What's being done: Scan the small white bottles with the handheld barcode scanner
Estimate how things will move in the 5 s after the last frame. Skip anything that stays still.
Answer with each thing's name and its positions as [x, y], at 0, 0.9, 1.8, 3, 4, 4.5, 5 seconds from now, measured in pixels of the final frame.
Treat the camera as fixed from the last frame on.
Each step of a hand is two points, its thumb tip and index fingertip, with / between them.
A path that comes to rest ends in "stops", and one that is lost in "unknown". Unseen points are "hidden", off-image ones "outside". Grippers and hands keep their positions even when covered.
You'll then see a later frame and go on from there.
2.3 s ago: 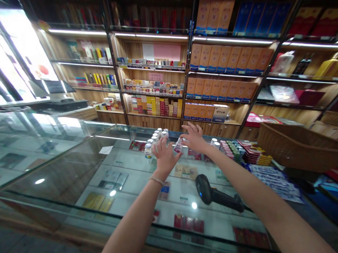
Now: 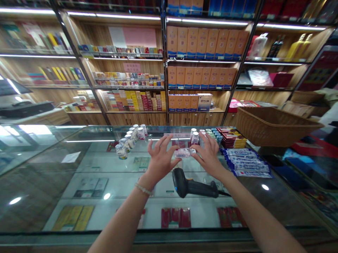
small white bottle with pink label: [183, 153] [174, 148] [172, 148] [172, 148] [181, 145] [184, 146] [184, 147]
black handheld barcode scanner: [191, 186] [188, 184] [194, 165] [190, 176] [192, 182] stops
left hand: [181, 158]/[177, 149] [172, 153]/[168, 147] [170, 154]/[166, 148] [170, 153]/[166, 148] [176, 150]/[174, 148] [179, 152]/[178, 147] [178, 152]/[178, 150]
right hand: [192, 153]/[191, 150] [189, 191]/[187, 180] [196, 177]/[194, 166] [193, 183]/[190, 175] [182, 151]/[182, 146] [184, 150]/[186, 150] [186, 152]/[186, 143]

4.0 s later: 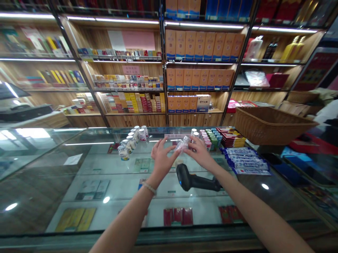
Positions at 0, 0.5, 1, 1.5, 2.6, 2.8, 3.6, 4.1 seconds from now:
small white bottle with pink label: [182, 145] [186, 145] [185, 147] [188, 146] [192, 140] [196, 141] [195, 144] [195, 145]
left hand: [178, 149]/[176, 148] [181, 151]/[179, 147] [180, 152]/[180, 149] [186, 159]/[181, 150] [189, 148]/[188, 146] [193, 150]/[191, 148] [193, 152]/[192, 149] [190, 151]/[190, 147]
right hand: [183, 150]/[183, 146] [186, 149]/[187, 150] [188, 151]/[187, 143] [186, 152]/[190, 146] [198, 143]/[197, 143] [200, 145]/[200, 145] [200, 147]/[200, 146] [200, 147]/[198, 140]

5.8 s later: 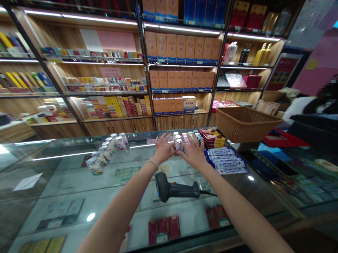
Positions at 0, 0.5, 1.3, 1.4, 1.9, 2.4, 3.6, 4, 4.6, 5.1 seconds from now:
small white bottle with pink label: [120, 143] [120, 143] [120, 143] [120, 143] [120, 143] [120, 143] [122, 148] [125, 157] [132, 162] [140, 158]
left hand: [175, 151]/[174, 150] [167, 154]/[165, 140] [135, 162]/[134, 152] [133, 163]/[131, 153] [115, 160]/[113, 151] [112, 162]/[104, 150] [115, 165]/[106, 154] [118, 166]/[111, 155] [128, 170]/[125, 162] [141, 167]/[136, 164]
right hand: [179, 152]/[181, 142] [178, 155]/[179, 141] [168, 158]/[168, 145] [168, 158]/[168, 146] [151, 156]/[148, 146] [136, 148]/[134, 141] [120, 148]/[121, 144] [124, 154]/[122, 149] [132, 161]/[129, 157] [141, 156]/[139, 151]

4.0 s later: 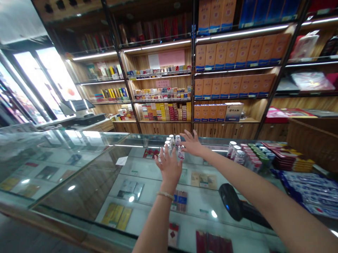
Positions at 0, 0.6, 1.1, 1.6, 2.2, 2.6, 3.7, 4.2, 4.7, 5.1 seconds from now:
small white bottle with pink label: [181, 153] [189, 159] [201, 157] [214, 161] [233, 162] [236, 163] [230, 162] [228, 160] [228, 160] [224, 160]
left hand: [179, 159]/[175, 148] [187, 165]/[184, 157] [201, 166]/[196, 162] [214, 166]/[211, 160] [231, 169]/[231, 162] [233, 172]/[231, 165] [221, 160]/[221, 161] [227, 168]/[219, 150] [223, 165]/[218, 155] [220, 166]/[216, 155]
right hand: [182, 151]/[180, 146] [190, 158]/[188, 154] [204, 155]/[201, 150] [220, 154]/[219, 152] [238, 156]/[238, 154] [238, 157]/[240, 157] [235, 165]/[237, 158] [238, 161]/[240, 159] [236, 163]/[237, 156] [236, 210]/[235, 173]

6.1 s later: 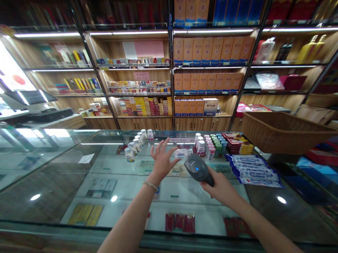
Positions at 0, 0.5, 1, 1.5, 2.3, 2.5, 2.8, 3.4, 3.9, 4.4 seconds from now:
black handheld barcode scanner: [201, 171] [197, 177] [199, 172] [194, 186] [198, 188] stops
left hand: [179, 159]/[177, 150] [177, 158]/[176, 150] [178, 157]/[176, 150] [179, 157]/[176, 149] [180, 157]/[178, 149] [180, 157]/[177, 149] [183, 158]/[178, 147] [180, 155]/[179, 153] [180, 154]/[179, 152] [185, 151]/[183, 153]
right hand: [202, 183]/[198, 175] [203, 192]/[199, 180] [203, 184]/[200, 176] [192, 195]/[194, 183] [191, 150]/[193, 153] [191, 150]/[192, 151] [189, 147]/[189, 144] [189, 149]/[185, 144] [185, 147]/[188, 147] [190, 151]/[190, 148]

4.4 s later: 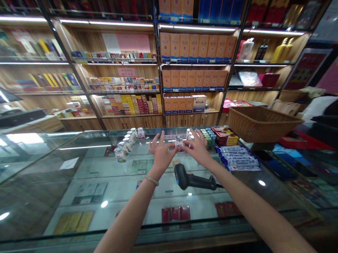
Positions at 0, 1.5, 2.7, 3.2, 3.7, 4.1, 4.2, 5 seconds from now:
small white bottle with pink label: [179, 144] [193, 147] stops
left hand: [178, 147]/[175, 149] [187, 151]/[186, 144] [188, 149]/[189, 136] [175, 151]/[176, 139] [160, 153]/[161, 141] [149, 147]/[148, 136] [146, 144]/[146, 133] [137, 138]/[136, 129]
right hand: [182, 146]/[182, 144] [196, 149]/[196, 140] [194, 148]/[195, 139] [192, 151]/[193, 139] [190, 155]/[188, 144] [176, 148]/[173, 137] [169, 145]/[166, 135] [145, 138]/[143, 130]

